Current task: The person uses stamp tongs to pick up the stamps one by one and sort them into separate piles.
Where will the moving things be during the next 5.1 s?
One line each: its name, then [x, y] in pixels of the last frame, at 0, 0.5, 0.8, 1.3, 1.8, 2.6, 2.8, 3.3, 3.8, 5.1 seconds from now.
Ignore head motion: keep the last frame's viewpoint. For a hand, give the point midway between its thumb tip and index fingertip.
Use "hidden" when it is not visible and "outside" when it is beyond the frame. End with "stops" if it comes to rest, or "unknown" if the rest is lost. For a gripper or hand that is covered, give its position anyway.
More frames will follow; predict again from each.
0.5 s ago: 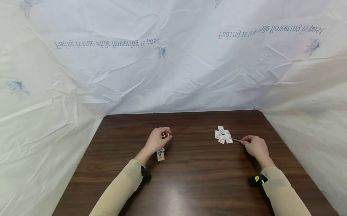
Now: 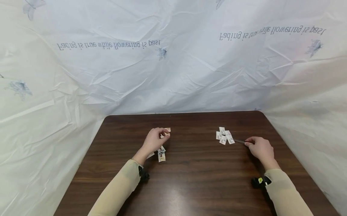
metal stamp tongs: [243, 142] [237, 138] [211, 140] [175, 142] [173, 142] [173, 140] [173, 140] [171, 142] [169, 141] [173, 141]
left hand: [169, 136] [163, 135] [162, 135] [163, 135] [162, 135] [163, 136] [163, 136] [162, 136] [162, 136] [164, 138]
right hand: [250, 144] [242, 140] [214, 141] [178, 144] [176, 144] [175, 143] [174, 142] [172, 143] [170, 143] [174, 143]

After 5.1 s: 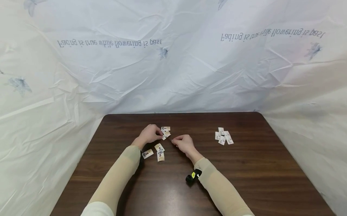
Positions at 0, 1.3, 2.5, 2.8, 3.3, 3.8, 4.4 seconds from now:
metal stamp tongs: [172, 141] [173, 140] [197, 141] [213, 143] [228, 148] [231, 148] [232, 148]
white postage stamp: [166, 136] [167, 135] [190, 135] [206, 137] [221, 141] [223, 141] [224, 142]
right hand: [173, 143] [174, 142] [200, 143] [216, 145] [232, 150] [235, 150] [237, 151]

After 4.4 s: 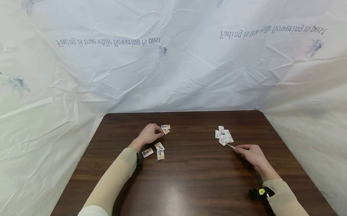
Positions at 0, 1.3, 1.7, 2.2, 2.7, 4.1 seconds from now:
metal stamp tongs: [233, 147] [230, 145] [208, 143] [190, 149] [177, 156] [169, 158]
left hand: [164, 135] [160, 136] [158, 141] [159, 148] [160, 154] [159, 155]
right hand: [238, 150] [232, 146] [213, 145] [195, 151] [180, 157] [171, 161]

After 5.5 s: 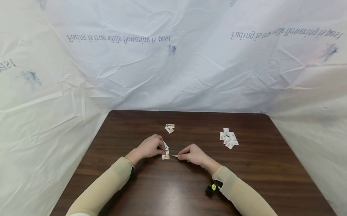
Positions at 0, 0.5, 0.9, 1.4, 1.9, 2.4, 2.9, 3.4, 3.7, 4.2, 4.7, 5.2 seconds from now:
metal stamp tongs: [177, 156] [177, 156] [177, 157] [176, 158] [179, 157] [184, 154] [184, 155] [185, 152] [185, 152] [184, 153] [193, 147] [201, 137]
orange illustrated stamp: [165, 155] [166, 155] [167, 154] [167, 155] [169, 155] [174, 154] [174, 151] [176, 150] [177, 149] [176, 149] [184, 144] [192, 136]
left hand: [166, 154] [165, 154] [165, 154] [165, 154] [166, 153] [173, 156] [174, 155] [175, 155] [176, 154] [176, 155] [171, 148] [165, 146]
right hand: [179, 158] [179, 159] [179, 160] [178, 161] [182, 159] [187, 156] [187, 157] [188, 154] [188, 154] [187, 154] [196, 149] [205, 139]

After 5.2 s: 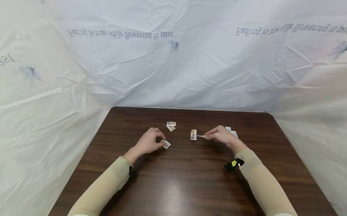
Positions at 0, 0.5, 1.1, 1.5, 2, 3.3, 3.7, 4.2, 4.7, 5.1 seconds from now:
metal stamp tongs: [203, 136] [205, 135] [206, 135] [207, 135] [207, 134] [177, 144] stops
right hand: [206, 137] [209, 136] [210, 136] [211, 136] [210, 135] [180, 146] stops

